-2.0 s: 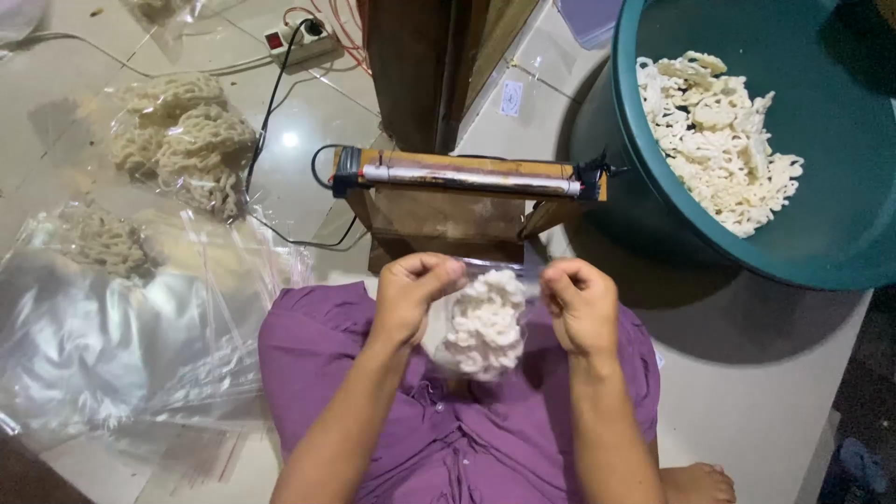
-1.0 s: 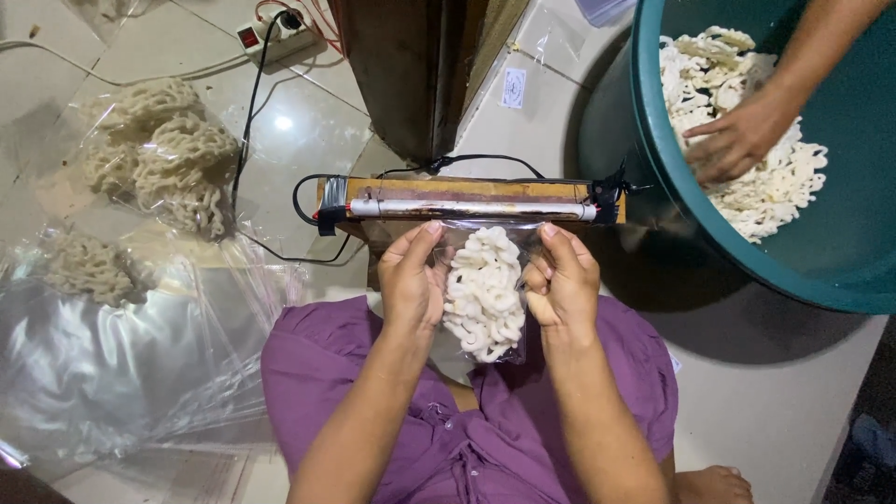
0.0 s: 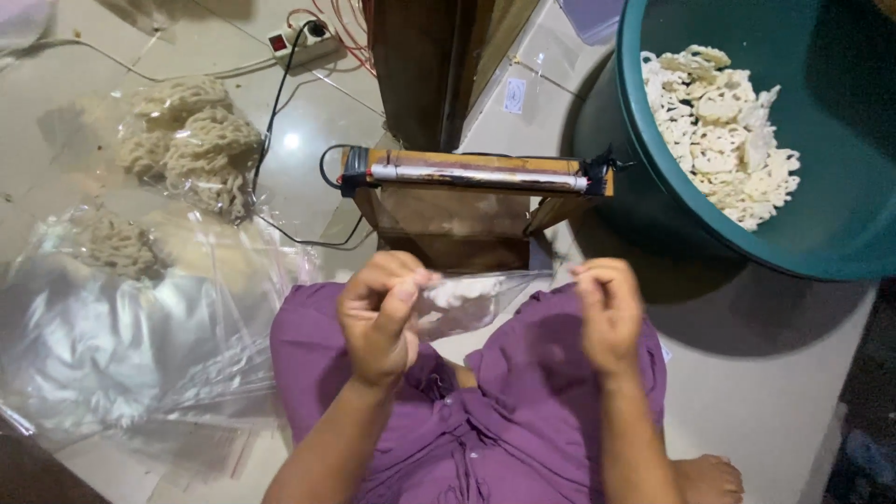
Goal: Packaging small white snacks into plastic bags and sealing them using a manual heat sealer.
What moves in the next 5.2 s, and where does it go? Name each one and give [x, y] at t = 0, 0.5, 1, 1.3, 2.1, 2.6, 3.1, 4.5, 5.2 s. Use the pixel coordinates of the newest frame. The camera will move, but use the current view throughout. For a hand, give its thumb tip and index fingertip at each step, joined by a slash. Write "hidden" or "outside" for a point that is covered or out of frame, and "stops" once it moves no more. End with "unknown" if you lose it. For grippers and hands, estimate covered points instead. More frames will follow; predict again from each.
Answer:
clear bag of white crackers: [462, 298] [240, 149] [239, 82] stops
clear bag of white crackers: hidden hidden hidden hidden [744, 365] [704, 331] [679, 310] [543, 354] [536, 342]
left hand: [413, 284]/[411, 292] [67, 227]/[124, 162] [324, 307]/[295, 289] [334, 305]/[310, 290] [353, 449]/[334, 413] [265, 440]/[219, 428] [337, 397]/[321, 368] [541, 391]/[515, 307] [496, 331]/[493, 338]
right hand: [586, 278]/[578, 283] [533, 395]/[547, 288] [580, 331]/[597, 300] [596, 303]/[604, 285] [650, 364]/[634, 345] [674, 325]/[669, 283] [660, 328]/[675, 327] [598, 338]/[597, 292] [622, 317]/[614, 325]

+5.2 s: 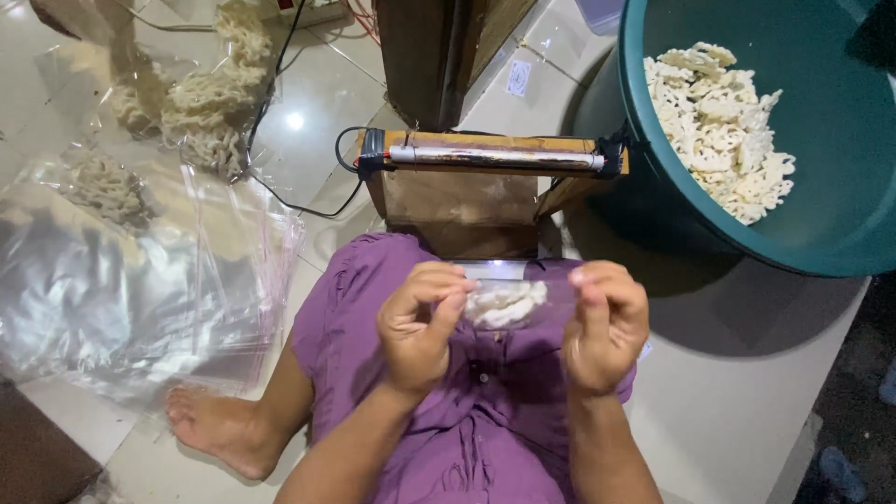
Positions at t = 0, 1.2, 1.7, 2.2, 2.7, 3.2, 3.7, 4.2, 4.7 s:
clear bag of white crackers: [504, 302] [504, 262] [499, 247] [498, 247] [463, 303] [511, 313] [113, 69] [108, 21] [108, 21]
left hand: [466, 291]/[462, 298] [475, 217]/[471, 223] [457, 180]/[457, 183] [456, 178]/[455, 180] [438, 267]/[434, 282] [532, 339]/[504, 262] [86, 282]/[90, 253] [296, 280]/[258, 272] [280, 282]/[256, 274]
right hand: [592, 288]/[585, 297] [547, 226]/[549, 231] [549, 185]/[549, 194] [549, 182]/[550, 191] [580, 271]/[567, 275] [504, 355]/[545, 288] [631, 298]/[645, 272] [662, 294]/[665, 302] [647, 293]/[695, 282]

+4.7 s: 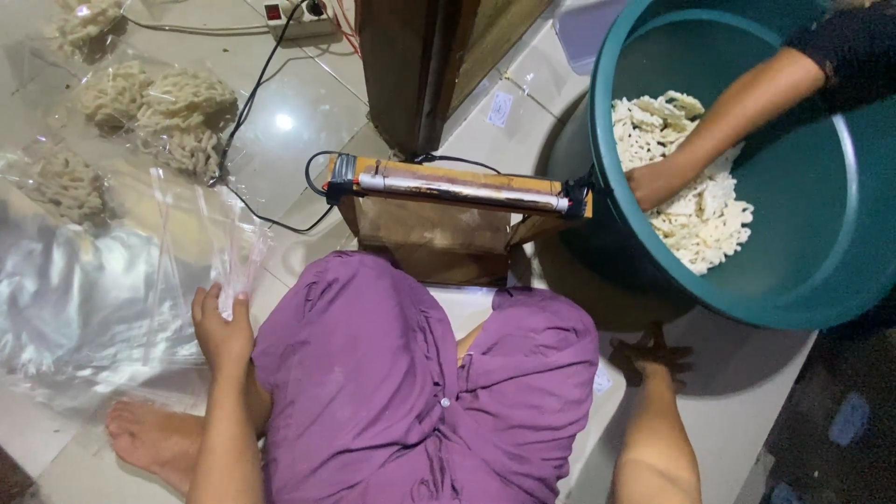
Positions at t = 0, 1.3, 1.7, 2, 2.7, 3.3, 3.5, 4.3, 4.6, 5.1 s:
clear bag of white crackers: hidden hidden hidden hidden [675, 395] [634, 385] [651, 389] [477, 344] [490, 374] [498, 362]
left hand: [244, 297]/[219, 287] [262, 444]/[222, 393] [128, 426]/[84, 408] [217, 414]/[194, 380] [235, 431]/[224, 396] [234, 431]/[222, 396] [225, 421]/[219, 389] [466, 376]/[467, 317] [483, 411]/[475, 313] [455, 352]/[457, 351]
right hand: [610, 330]/[656, 323] [600, 364]/[636, 380] [599, 368]/[635, 379] [596, 375]/[635, 380] [591, 390]/[605, 394] [610, 385]/[658, 387] [629, 396]/[684, 386] [646, 411]/[607, 317] [550, 368]/[548, 364] [552, 374]/[557, 374]

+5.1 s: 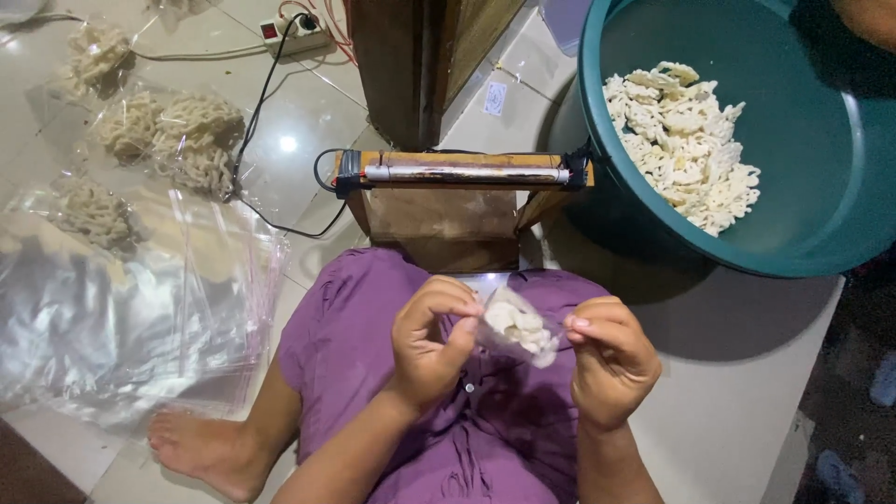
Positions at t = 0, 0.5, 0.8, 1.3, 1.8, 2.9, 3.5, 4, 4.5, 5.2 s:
clear bag of white crackers: [515, 328] [501, 322] [491, 308] [482, 273] [469, 271] [483, 259] [475, 324] [129, 115] stops
left hand: [473, 318]/[474, 316] [453, 311]/[455, 320] [454, 286]/[475, 292] [445, 272]/[457, 265] [427, 207]/[429, 207] [484, 255]/[480, 258] [472, 331]/[456, 281] [348, 284]/[322, 266] [376, 291]/[347, 263] [375, 290]/[348, 263]
right hand: [568, 330]/[573, 329] [592, 324]/[588, 331] [564, 280]/[545, 293] [524, 271]/[522, 265] [518, 205]/[515, 208] [484, 256]/[490, 250] [495, 371]/[515, 266] [578, 273]/[586, 282] [575, 273]/[579, 277] [576, 271]/[579, 275]

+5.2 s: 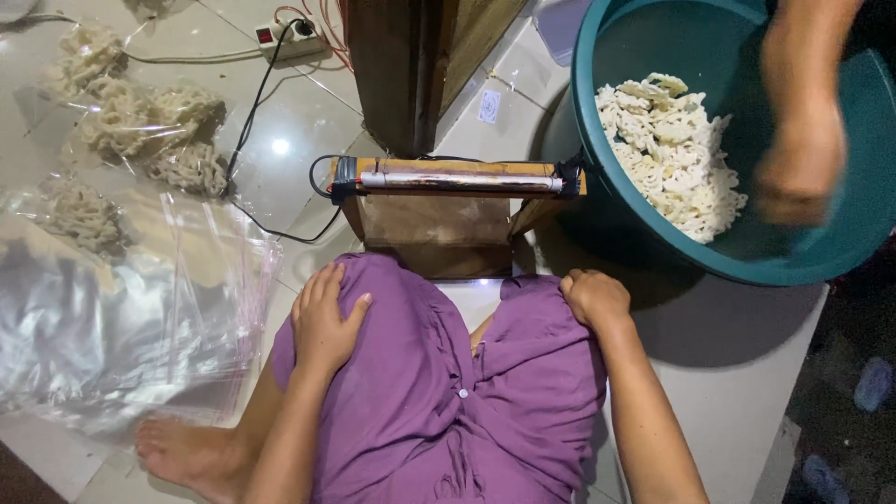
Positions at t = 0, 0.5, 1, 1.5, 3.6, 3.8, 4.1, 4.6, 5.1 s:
clear bag of white crackers: hidden hidden hidden hidden [683, 354] [662, 351] [637, 354] [490, 338] [494, 332]
right hand: [568, 278]/[571, 281] [559, 277]/[563, 271] [554, 277]/[555, 269] [552, 278]/[550, 271] [616, 340]/[614, 341] [659, 345]/[660, 340] [700, 354]/[689, 339] [540, 331]/[539, 294] [540, 327]/[543, 329]

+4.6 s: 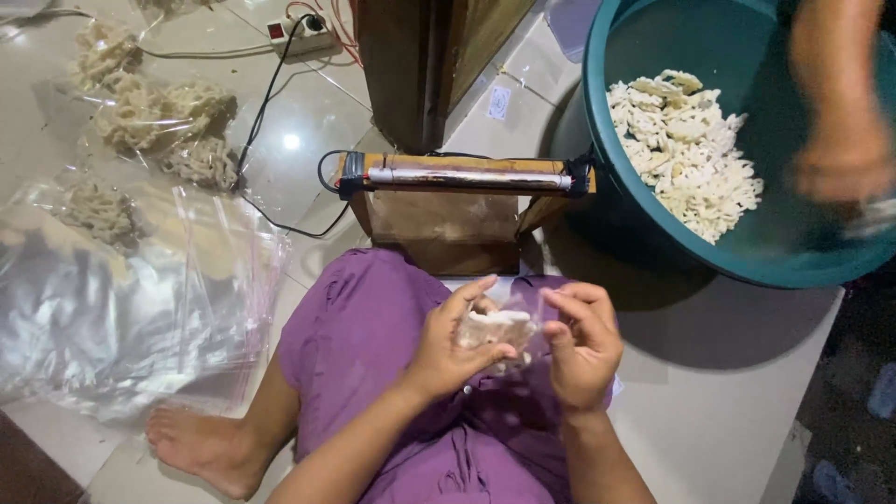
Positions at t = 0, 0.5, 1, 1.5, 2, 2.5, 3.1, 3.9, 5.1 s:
clear bag of white crackers: [497, 333] [502, 327] [493, 322] [487, 276] [475, 265] [476, 260] [481, 248] [219, 118] [215, 76]
left hand: [517, 360]/[494, 281] [483, 340]/[488, 314] [458, 286]/[467, 270] [446, 286]/[442, 279] [432, 213]/[432, 211] [431, 201]/[431, 201] [457, 234]/[453, 240] [212, 280]/[195, 226] [397, 304]/[367, 269]
right hand: [548, 326]/[547, 290] [548, 323]/[550, 325] [568, 282]/[574, 287] [525, 279]/[524, 274] [521, 213]/[520, 216] [522, 204]/[524, 208] [510, 230]/[527, 215] [561, 324]/[574, 274] [587, 280]/[590, 281]

